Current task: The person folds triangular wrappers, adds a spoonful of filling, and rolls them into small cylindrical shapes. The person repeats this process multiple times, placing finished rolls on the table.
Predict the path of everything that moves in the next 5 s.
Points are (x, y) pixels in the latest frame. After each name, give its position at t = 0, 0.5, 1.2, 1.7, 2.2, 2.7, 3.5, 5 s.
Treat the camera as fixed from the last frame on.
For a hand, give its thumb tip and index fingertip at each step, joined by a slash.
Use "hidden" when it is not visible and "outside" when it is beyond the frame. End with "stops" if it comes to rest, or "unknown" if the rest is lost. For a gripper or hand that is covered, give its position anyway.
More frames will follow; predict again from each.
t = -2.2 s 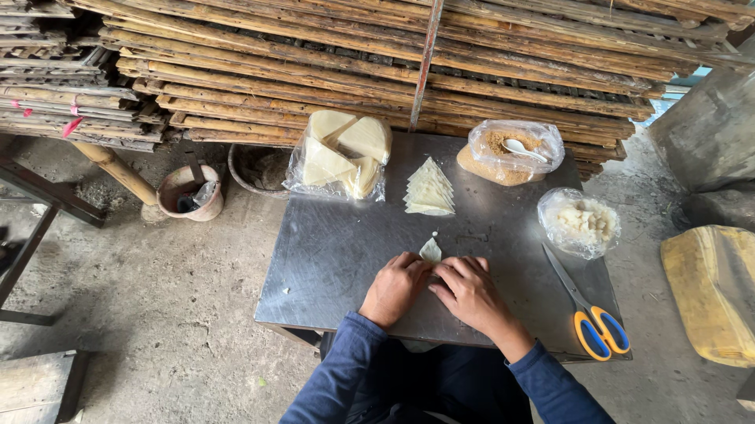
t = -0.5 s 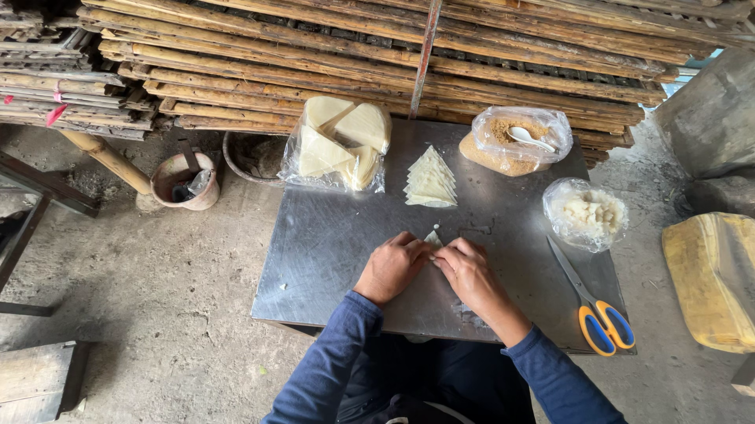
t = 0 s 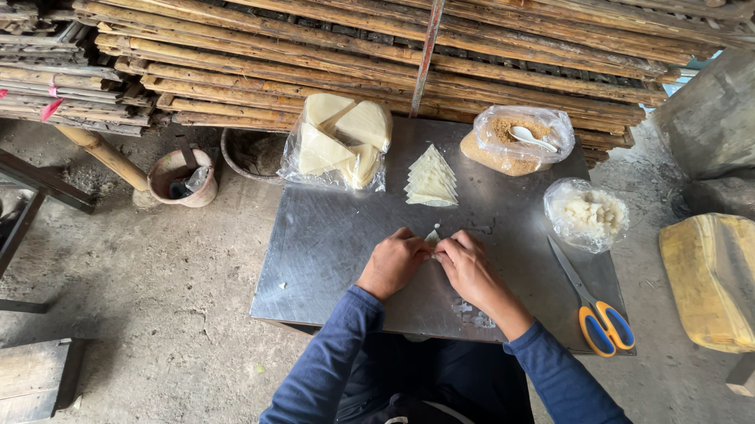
pale triangular wrapper: (433, 243) (434, 242) (433, 241) (432, 240) (432, 237) (432, 238) (432, 262) (431, 239)
left hand: (427, 252)/(427, 248) (426, 249)/(425, 245) (427, 247)/(425, 244) (427, 243)/(424, 240) (424, 237)/(421, 235) (426, 237)/(422, 234) (421, 263)/(421, 256) (398, 242)/(401, 231)
right hand: (437, 255)/(439, 250) (435, 257)/(438, 250) (434, 257)/(439, 249) (435, 251)/(439, 244) (438, 245)/(438, 240) (440, 246)/(439, 236) (441, 271)/(438, 260) (460, 255)/(448, 233)

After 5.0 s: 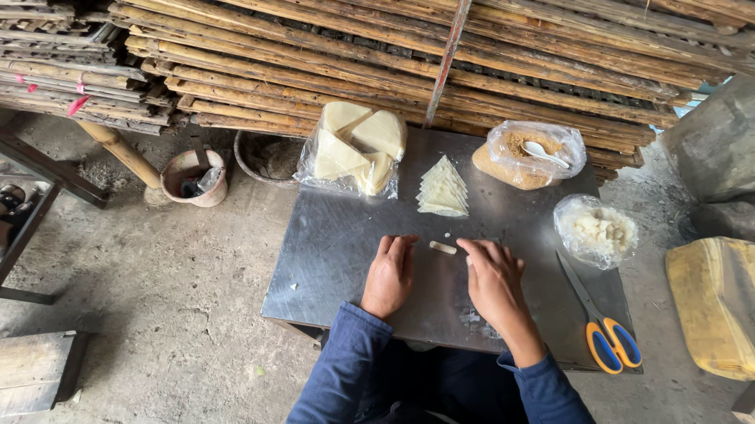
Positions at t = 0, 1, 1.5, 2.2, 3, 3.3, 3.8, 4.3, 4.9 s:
pale triangular wrapper: (442, 203) (442, 203) (448, 200) (449, 202) (456, 288) stops
left hand: (410, 249)/(413, 238) (418, 209)/(411, 198) (425, 206)/(421, 201) (433, 208)/(429, 207) (430, 288)/(437, 278) (433, 292)/(438, 279) (428, 291)/(434, 284) (430, 293)/(436, 285) (440, 295)/(431, 288)
right hand: (470, 264)/(459, 241) (439, 338)/(442, 333) (466, 350)/(452, 330) (459, 216)/(457, 214) (462, 301)/(459, 291) (465, 301)/(461, 292) (456, 304)/(457, 290) (453, 307)/(454, 294) (465, 305)/(464, 286)

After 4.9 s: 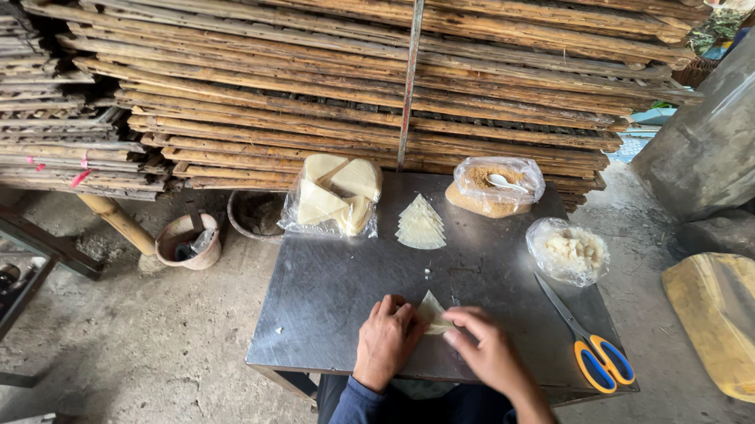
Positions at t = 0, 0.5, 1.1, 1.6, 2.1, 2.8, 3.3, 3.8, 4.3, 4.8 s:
white plastic spoon: (505, 183) (505, 187) (506, 185) (506, 188) (453, 295) (448, 311) (446, 310) (507, 204) (508, 183) (508, 183)
left hand: (422, 325)/(413, 319) (422, 327)/(414, 319) (422, 325)/(413, 318) (419, 326)/(413, 319) (420, 327)/(413, 317) (416, 330)/(419, 321) (417, 330)/(418, 319) (411, 329)/(414, 316) stops
right hand: (446, 332)/(444, 313) (517, 189)/(527, 183) (523, 188)/(524, 187) (526, 195)/(523, 195) (484, 295)/(477, 296) (477, 324)/(473, 310) (477, 329)/(469, 312) (538, 222)/(537, 213) (481, 258)/(481, 243) (455, 331)/(455, 326)

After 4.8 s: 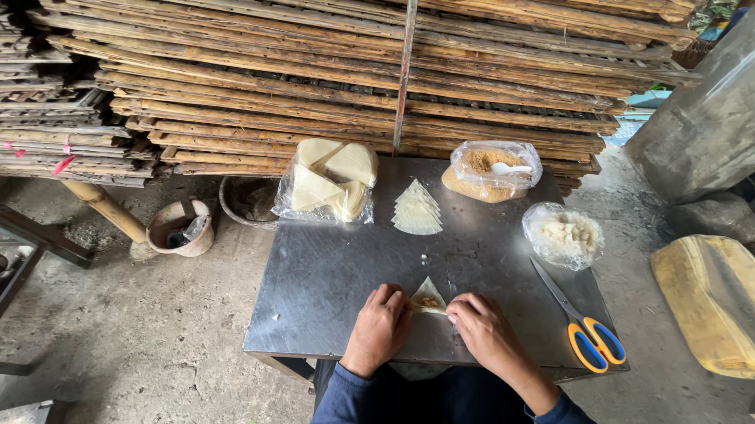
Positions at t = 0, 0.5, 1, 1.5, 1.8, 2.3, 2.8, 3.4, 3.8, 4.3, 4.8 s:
left hand: (407, 312)/(406, 303) (410, 310)/(407, 298) (411, 306)/(395, 302) (410, 301)/(407, 295) (416, 302)/(407, 302) (418, 305)/(413, 294) (427, 316)/(423, 304) (424, 319)/(426, 308) (426, 322)/(425, 311) (417, 319)/(422, 293) (418, 313)/(416, 307)
right hand: (451, 317)/(452, 311) (450, 314)/(448, 306) (451, 318)/(444, 304) (451, 315)/(443, 299) (446, 311)/(442, 298) (440, 308)/(439, 297) (446, 313)/(442, 303) (443, 309)/(438, 294) (438, 315)/(444, 300) (439, 322)/(439, 309) (442, 311)/(441, 306)

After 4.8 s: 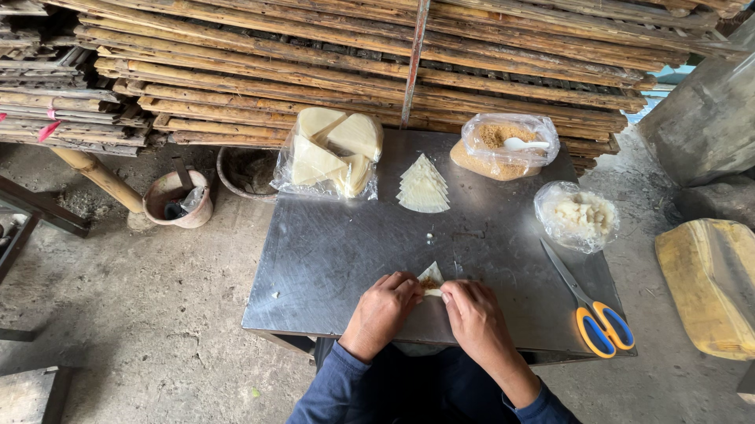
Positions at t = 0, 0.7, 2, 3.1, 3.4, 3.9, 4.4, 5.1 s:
left hand: (420, 297)/(418, 290) (418, 293)/(417, 286) (421, 295)/(433, 286) (408, 274)/(402, 268) (405, 282)/(398, 275) (421, 276)/(413, 273) (422, 288)/(416, 271) (422, 293)/(422, 275)
right hand: (445, 295)/(444, 290) (447, 294)/(445, 288) (452, 294)/(447, 285) (432, 290)/(430, 281) (434, 294)/(426, 281) (434, 296)/(426, 282) (431, 289)/(435, 278) (432, 294)/(433, 285)

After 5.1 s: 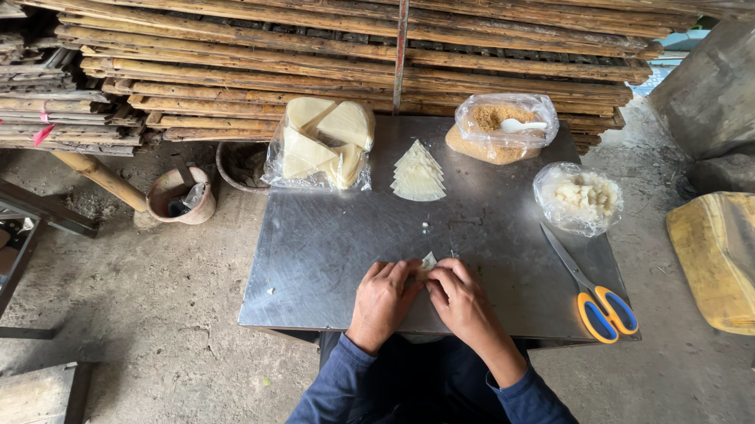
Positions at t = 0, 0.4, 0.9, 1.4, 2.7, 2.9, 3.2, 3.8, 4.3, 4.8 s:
left hand: (418, 284)/(417, 265) (419, 284)/(421, 270) (413, 273)/(412, 268) (418, 273)/(415, 269) (421, 266)/(422, 262) (423, 267)/(424, 265) (419, 268)/(421, 264) (419, 267)/(422, 258) (420, 263)/(421, 259) (420, 248)/(415, 245)
right hand: (429, 284)/(429, 275) (428, 284)/(430, 274) (426, 283)/(426, 276) (427, 283)/(428, 274) (426, 274)/(428, 269) (424, 278)/(429, 273) (424, 274)/(429, 271) (425, 274)/(429, 267) (427, 271)/(431, 265) (426, 272)/(429, 255)

